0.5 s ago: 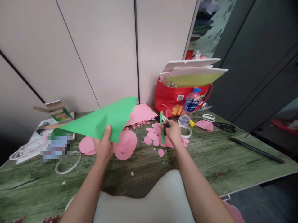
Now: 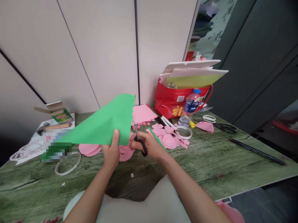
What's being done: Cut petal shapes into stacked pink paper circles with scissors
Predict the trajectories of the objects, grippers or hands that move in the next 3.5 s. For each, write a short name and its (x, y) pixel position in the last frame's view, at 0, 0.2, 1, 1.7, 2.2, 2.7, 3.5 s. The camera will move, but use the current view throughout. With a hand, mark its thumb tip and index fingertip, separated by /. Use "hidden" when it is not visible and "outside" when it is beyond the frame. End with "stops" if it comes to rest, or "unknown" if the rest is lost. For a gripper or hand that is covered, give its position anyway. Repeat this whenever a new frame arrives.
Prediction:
green paper sheet: (107, 124) (108, 127) (118, 123) (125, 123) (129, 126) (132, 127) (136, 128)
black-handled scissors: (139, 140) (138, 142) (145, 136) (148, 136) (152, 135) (156, 129) (157, 130)
left hand: (117, 131)/(108, 123) (121, 132)/(111, 124) (130, 136)/(126, 129) (137, 137)/(135, 138) (139, 140)/(138, 147) unknown
right hand: (131, 145)/(132, 143) (129, 150)/(129, 145) (136, 139)/(135, 135) (139, 136)/(141, 134) (143, 132)/(141, 129) (148, 128)/(147, 127) (148, 128)/(147, 126)

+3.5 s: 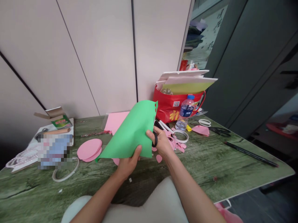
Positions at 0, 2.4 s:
green paper sheet: (134, 133) (152, 176)
black-handled scissors: (154, 134) (163, 127)
left hand: (141, 148)/(139, 158) (125, 160)/(131, 149)
right hand: (146, 133)/(144, 130) (167, 121)/(154, 123)

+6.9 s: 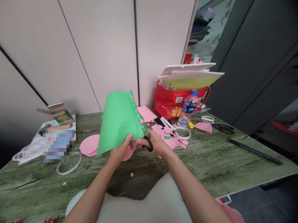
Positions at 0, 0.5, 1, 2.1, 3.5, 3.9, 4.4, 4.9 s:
green paper sheet: (119, 121) (122, 122) (125, 121) (131, 124) (139, 131) (141, 132) (143, 133) (145, 135)
black-handled scissors: (147, 140) (149, 138) (150, 138) (154, 135) (160, 129) (162, 129) (165, 127) (172, 125)
left hand: (133, 134)/(133, 148) (136, 137)/(136, 151) (136, 136)/(136, 152) (142, 141)/(140, 155) (146, 146)/(143, 160) (147, 148)/(144, 162) (149, 150)/(144, 164) (148, 153)/(143, 165)
right hand: (135, 142)/(139, 136) (138, 139)/(141, 137) (140, 137)/(142, 137) (144, 133)/(144, 131) (152, 127)/(151, 125) (154, 125)/(153, 123) (158, 123)/(157, 119) (165, 118)/(164, 119)

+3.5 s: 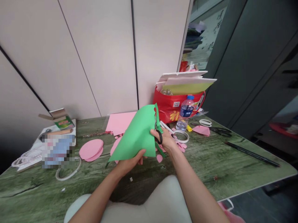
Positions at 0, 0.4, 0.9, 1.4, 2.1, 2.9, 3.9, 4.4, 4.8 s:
green paper sheet: (138, 135) (140, 136) (142, 137) (144, 139) (140, 133) (118, 117) (138, 117) stops
black-handled scissors: (158, 133) (160, 133) (163, 131) (169, 129) (174, 128) (160, 132) (156, 136) (160, 141) (162, 143)
left hand: (145, 150)/(142, 164) (146, 152)/(143, 166) (147, 153)/(143, 168) (147, 157)/(142, 169) (142, 152)/(137, 164) (125, 134)/(124, 140) (138, 119)/(139, 119) (133, 124)/(135, 120) (133, 141)/(135, 138)
right hand: (150, 131)/(150, 129) (152, 129)/(152, 127) (156, 127)/(155, 123) (163, 122)/(162, 123) (171, 119)/(171, 124) (158, 125)/(160, 131) (151, 138)/(152, 133) (162, 141)/(160, 137) (165, 143)/(162, 137)

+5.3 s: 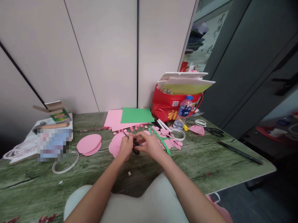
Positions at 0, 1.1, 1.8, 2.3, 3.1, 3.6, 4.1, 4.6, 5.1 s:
pile of pink paper scraps: (165, 141) (163, 148) stops
white tape roll: (177, 134) (177, 134) (177, 134) (177, 135) (196, 138) stops
black marker pen: (156, 124) (156, 124) (156, 124) (156, 124) (156, 124) (156, 124) (150, 123) (142, 125) (142, 126)
white marker pen: (164, 125) (164, 125) (164, 125) (164, 125) (167, 124) (165, 124) (156, 121) stops

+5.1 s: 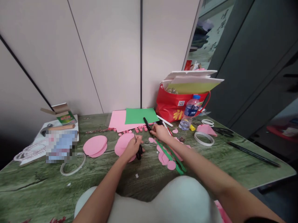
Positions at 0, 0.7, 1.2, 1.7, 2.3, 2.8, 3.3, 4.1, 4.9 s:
pile of pink paper scraps: (169, 154) (169, 154) (169, 154) (169, 154) (169, 154) (169, 154) (170, 154) (171, 146) (216, 134)
narrow green paper strip: (172, 158) (172, 158) (172, 158) (172, 158) (172, 158) (172, 158) (171, 157) (168, 150) (222, 142)
black marker pen: (148, 126) (160, 119) stops
right hand: (152, 132)/(154, 129) (173, 132)/(171, 132) (168, 132)/(169, 130) unknown

